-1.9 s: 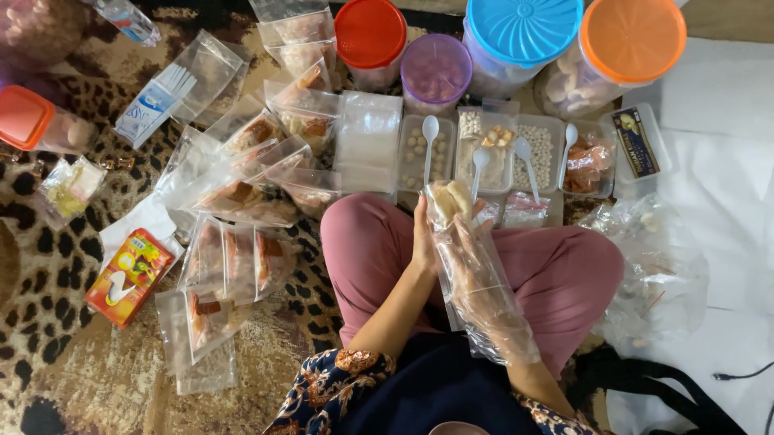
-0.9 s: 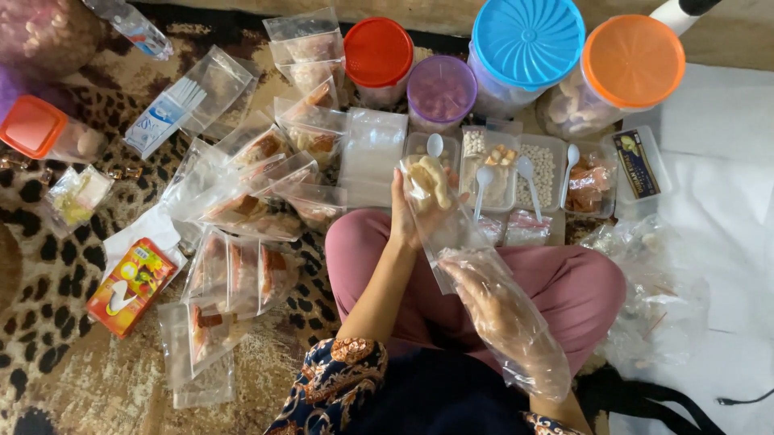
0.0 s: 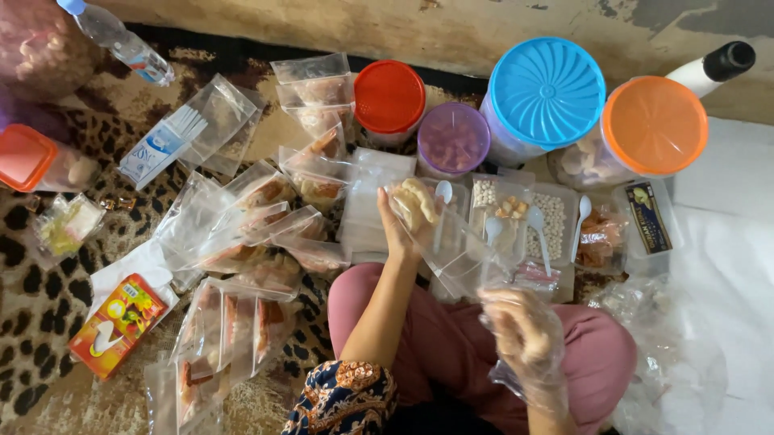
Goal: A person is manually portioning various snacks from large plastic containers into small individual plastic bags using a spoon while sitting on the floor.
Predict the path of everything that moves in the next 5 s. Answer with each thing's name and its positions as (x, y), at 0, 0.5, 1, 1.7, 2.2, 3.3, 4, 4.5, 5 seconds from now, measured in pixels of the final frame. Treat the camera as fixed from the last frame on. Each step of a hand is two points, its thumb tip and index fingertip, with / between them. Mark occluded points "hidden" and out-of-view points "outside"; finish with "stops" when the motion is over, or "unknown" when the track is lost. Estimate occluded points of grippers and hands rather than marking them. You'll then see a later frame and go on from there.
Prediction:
clear zip bag of pale snacks: (440, 238) (439, 230) (435, 225) (413, 212) (420, 215) (420, 213) (425, 215) (426, 205) (425, 206)
round red lid: (388, 95) (388, 95) (391, 87) (562, 117) stops
white plastic spoon: (441, 205) (441, 205) (441, 205) (441, 205) (437, 201) (390, 117) (398, 127) (515, 156) (499, 219)
round tan snack ball: hidden hidden hidden hidden hidden hidden (372, 113) (478, 134) (465, 204)
left hand: (380, 187)/(416, 194) (372, 182)/(416, 175) (368, 175)/(409, 168) (356, 193)/(390, 175) (363, 191)/(396, 177) (355, 186)/(399, 165) (357, 185)/(398, 167) (351, 190)/(388, 176) (352, 192)/(387, 180)
right hand: (497, 306)/(491, 304) (448, 150)/(443, 146) (407, 110)/(410, 100) (560, 160)/(570, 138) (450, 200)/(448, 188) (392, 91)/(391, 97) (401, 106)/(397, 109) (525, 143)/(513, 132) (518, 211)/(507, 208)

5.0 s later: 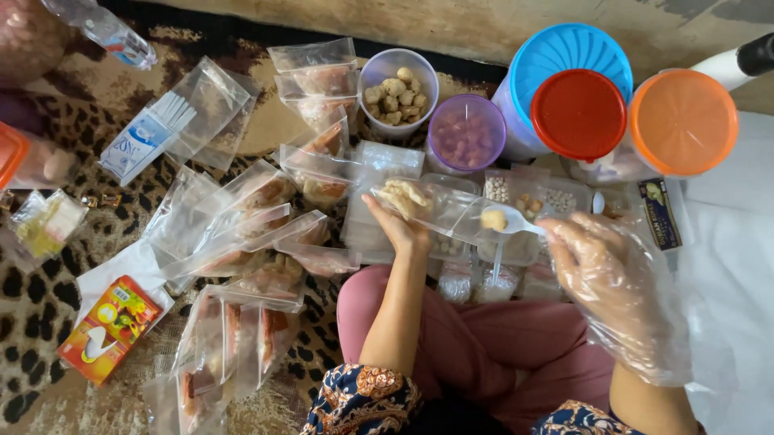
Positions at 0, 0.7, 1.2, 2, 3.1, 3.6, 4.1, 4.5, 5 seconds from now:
clear zip bag of pale snacks: (440, 211) (433, 239) (446, 219) (439, 213) (443, 212) (445, 222) (445, 217) (443, 217) (440, 222)
round red lid: (578, 115) (578, 115) (578, 115) (578, 115) (578, 115) (578, 115) (578, 115) (578, 117) (477, 125)
white plastic spoon: (515, 222) (633, 211) (427, 100) (394, 108) (544, 172) (521, 251) (548, 257) (631, 148) (516, 142)
round tan snack ball: (493, 220) (435, 221) hidden hidden hidden hidden hidden hidden hidden
round tan snack ball: hidden hidden hidden hidden (520, 160) (498, 241) (450, 207) stops
left hand: (362, 197)/(397, 182) (360, 192)/(412, 168) (370, 186)/(411, 171) (364, 187)/(404, 165) (363, 190)/(401, 171) (374, 188)/(418, 174) (370, 192)/(416, 180) (376, 188)/(408, 176) (375, 190)/(412, 170)
right hand: (554, 230)/(541, 225) (648, 234)/(651, 224) (449, 108)/(441, 99) (408, 104)/(402, 105) (584, 184)/(567, 171) (554, 267)/(554, 255) (587, 269)/(585, 261) (615, 157)/(592, 179) (505, 150)/(497, 161)

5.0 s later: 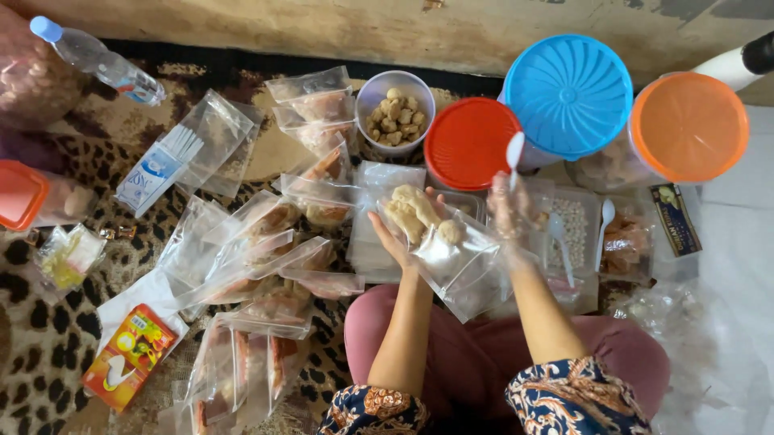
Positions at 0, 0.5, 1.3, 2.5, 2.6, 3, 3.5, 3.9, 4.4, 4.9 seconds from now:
clear zip bag of pale snacks: (440, 244) (432, 241) (434, 246) (440, 245) (442, 245) (459, 261) (497, 305) (471, 289) (466, 278) (484, 282)
round red lid: (473, 144) (394, 106) (396, 105) (397, 112) stops
white plastic spoon: (514, 158) (412, 120) (409, 83) (393, 122) stops
round tan snack ball: (450, 232) (433, 230) (434, 231) (442, 232) (443, 233) (466, 256) (486, 286) (480, 280) (473, 265) (491, 269)
left hand: (374, 216)/(410, 193) (360, 219)/(396, 185) (360, 224)/(393, 192) (366, 215)/(398, 194) (365, 214)/(406, 193) (391, 221)/(441, 212) (418, 241)/(470, 234) (408, 247)/(460, 226) (414, 238)/(446, 225) (421, 228)/(481, 220)
right hand: (501, 170)/(495, 179) (412, 135)/(411, 136) (419, 99)/(410, 74) (488, 178)/(480, 161) (528, 213)/(519, 208) (520, 332)/(510, 310) (539, 358)/(510, 353) (548, 397)/(536, 379) (671, 191)/(691, 178) (679, 185)/(693, 181)

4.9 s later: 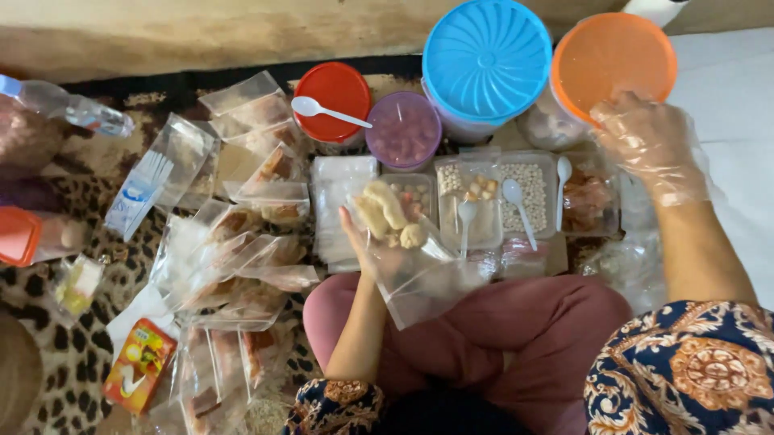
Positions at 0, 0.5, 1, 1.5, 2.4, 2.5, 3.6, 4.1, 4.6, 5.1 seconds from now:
clear zip bag of pale snacks: (406, 250) (420, 257) (414, 260) (416, 234) (419, 244) (421, 242) (424, 244) (416, 246) (436, 285) (435, 363)
round orange lid: (614, 70) (618, 69) (618, 66) (651, 25) (471, 73) stops
round tan snack ball: (412, 237) (424, 245) (416, 256) (423, 231) (423, 235) (423, 233) (427, 236) (421, 245) (441, 280) hidden
large pale yellow cracker: hidden hidden hidden hidden hidden hidden (586, 86) (589, 232) (501, 395) (443, 393)
left hand: (339, 208)/(396, 192) (354, 205)/(414, 192) (356, 204)/(419, 194) (359, 198)/(401, 216) (360, 196)/(402, 196) (359, 196)/(404, 195) (364, 199)/(406, 199) (359, 213)/(402, 210) (371, 256)/(417, 240) (369, 305)/(413, 282)
right hand: (600, 127)/(610, 121) (613, 123)/(618, 120) (615, 116)/(617, 114) (651, 75)/(680, 61) (572, 109)/(569, 108) (568, 109)/(566, 103) (563, 101)/(564, 89) (618, 201)/(602, 198) (536, 398)/(543, 391) (465, 433)/outside

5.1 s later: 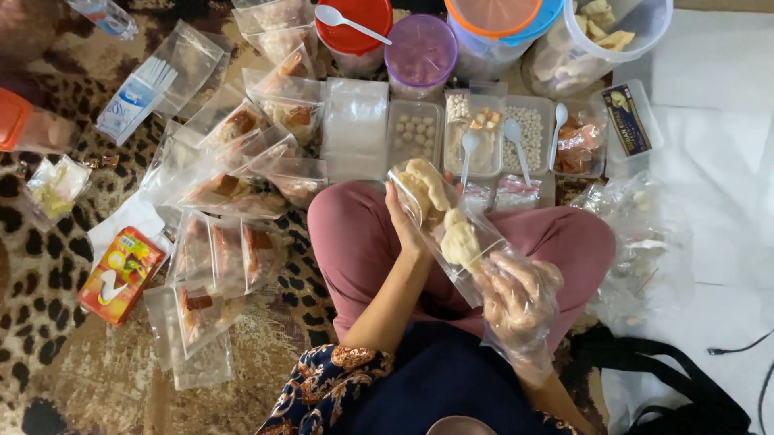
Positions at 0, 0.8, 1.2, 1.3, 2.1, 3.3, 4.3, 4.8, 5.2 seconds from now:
clear zip bag of pale snacks: (447, 227) (452, 225) (453, 219) (456, 219) (459, 183) (401, 117) (405, 126) (405, 123) (405, 137)
round orange lid: (495, 7) (495, 7) (495, 7) (495, 7) (495, 7) outside (623, 2) (623, 11) (619, 16)
large pale yellow cracker: (458, 238) (448, 212) (452, 206) (456, 206) (442, 172) (396, 103) (401, 110) (403, 110) (401, 125)
left hand: (387, 180)/(427, 171) (405, 180)/(435, 171) (397, 177)/(426, 167) (402, 176)/(431, 168) (392, 147)/(424, 155) (347, 86)/(379, 82) (353, 90)/(384, 90) (358, 93)/(388, 87) (356, 107)/(394, 102)
right hand: (476, 271)/(485, 273) (459, 252)/(439, 238) (495, 254)/(470, 234) (493, 253)/(466, 242) (539, 209)/(519, 208) (580, 24)/(577, 22) (573, 12)/outside (585, 27)/outside (550, 91)/(541, 84)

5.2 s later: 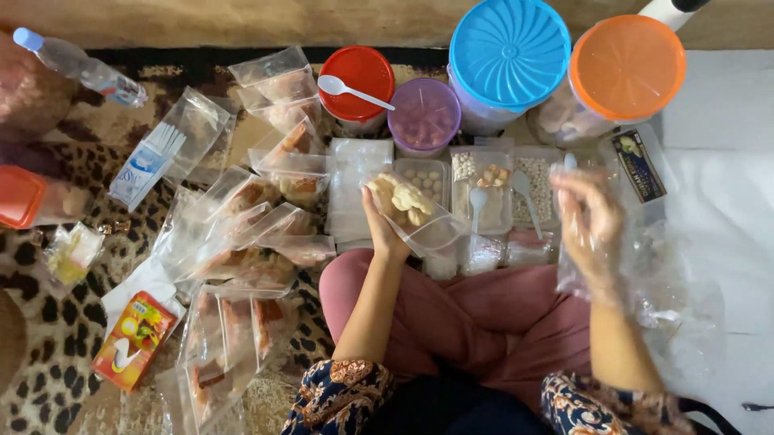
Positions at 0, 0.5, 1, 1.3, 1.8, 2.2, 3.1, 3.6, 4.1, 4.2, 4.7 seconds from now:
clear zip bag of pale snacks: (415, 213) (453, 285) (469, 296) (492, 290) (537, 314) (519, 320) (428, 202) (432, 203) stops
large pale yellow cracker: (410, 201) (446, 268) (465, 277) (495, 281) (543, 308) (515, 315) (417, 192) (431, 197) stops
small clear packet of tan snacks: (492, 176) (492, 176) (492, 176) (492, 176) (492, 176) (492, 176) (492, 176) (501, 164) (499, 188) (496, 188) (496, 195)
left hand: (364, 187)/(401, 178) (398, 250)/(436, 236) (413, 264)/(456, 249) (417, 261)/(450, 250) (478, 322)/(488, 297) (511, 346)/(523, 280) (425, 212)/(425, 190) (434, 215)/(436, 196) (436, 217)/(436, 196) stops
right hand: (564, 191)/(554, 183) (450, 339)/(460, 306) (479, 346)/(488, 345) (527, 327)/(535, 322) (591, 286)/(585, 284) (528, 297)/(527, 292) (504, 162)/(519, 154) (511, 152)/(519, 152) (499, 199)/(510, 182) (495, 207)/(500, 195) (502, 198)/(503, 196)

